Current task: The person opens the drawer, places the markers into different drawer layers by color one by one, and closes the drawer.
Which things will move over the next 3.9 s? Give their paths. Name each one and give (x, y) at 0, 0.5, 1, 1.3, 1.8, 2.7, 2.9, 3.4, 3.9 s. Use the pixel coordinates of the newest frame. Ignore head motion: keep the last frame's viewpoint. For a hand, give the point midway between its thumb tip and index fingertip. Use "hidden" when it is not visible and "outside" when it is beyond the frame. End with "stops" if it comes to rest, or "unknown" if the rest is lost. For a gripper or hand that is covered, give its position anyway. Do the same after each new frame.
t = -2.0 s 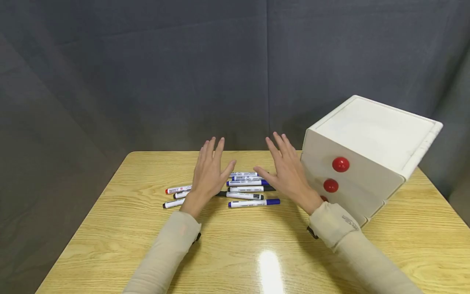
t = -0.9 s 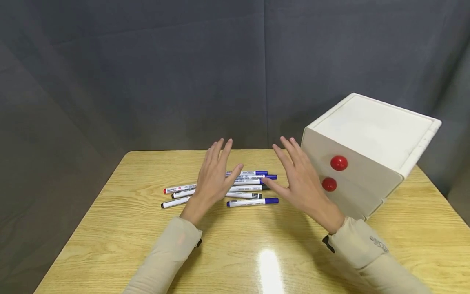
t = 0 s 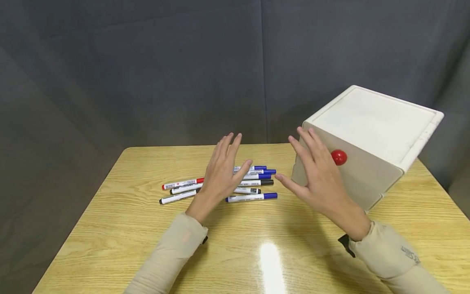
left hand: (246, 148) (253, 148) (259, 150) (264, 150) (274, 151) (287, 155) (289, 156) (294, 155) (300, 154)
right hand: (282, 156) (296, 155) (322, 149) (338, 144) (354, 145) (374, 151) (377, 154) (387, 158) (394, 163)

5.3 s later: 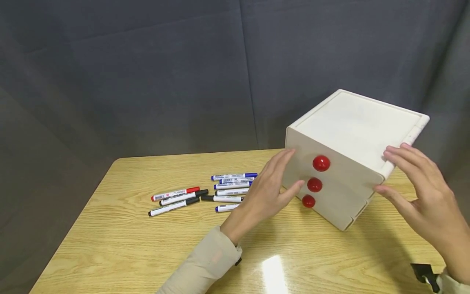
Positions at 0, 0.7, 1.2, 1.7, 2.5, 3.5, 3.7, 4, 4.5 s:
white drawer with red knob: (328, 161) (328, 161) (328, 161) (317, 159) (316, 160) (308, 162) (308, 163) (306, 164) (303, 166)
right hand: (375, 171) (362, 173) (358, 172) (361, 173) stops

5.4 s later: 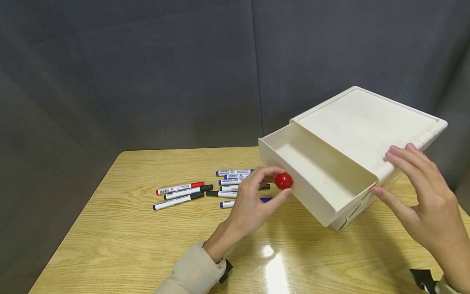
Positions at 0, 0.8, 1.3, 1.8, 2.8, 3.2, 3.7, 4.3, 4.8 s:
left hand: (286, 181) (282, 184) (281, 185) (269, 183) (253, 184) (248, 183) (242, 183) (237, 185) (236, 192)

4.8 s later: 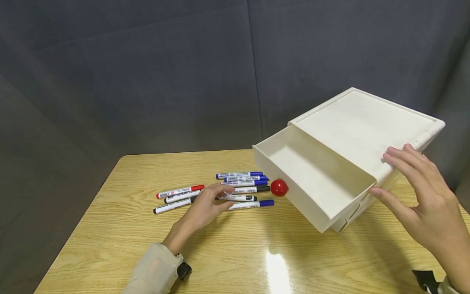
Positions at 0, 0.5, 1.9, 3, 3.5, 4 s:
white marker with blue cap: (248, 205) (248, 205) (248, 210) (249, 207) (244, 202) (238, 197)
left hand: (236, 194) (235, 199) (233, 207) (234, 202) (229, 198) (222, 193)

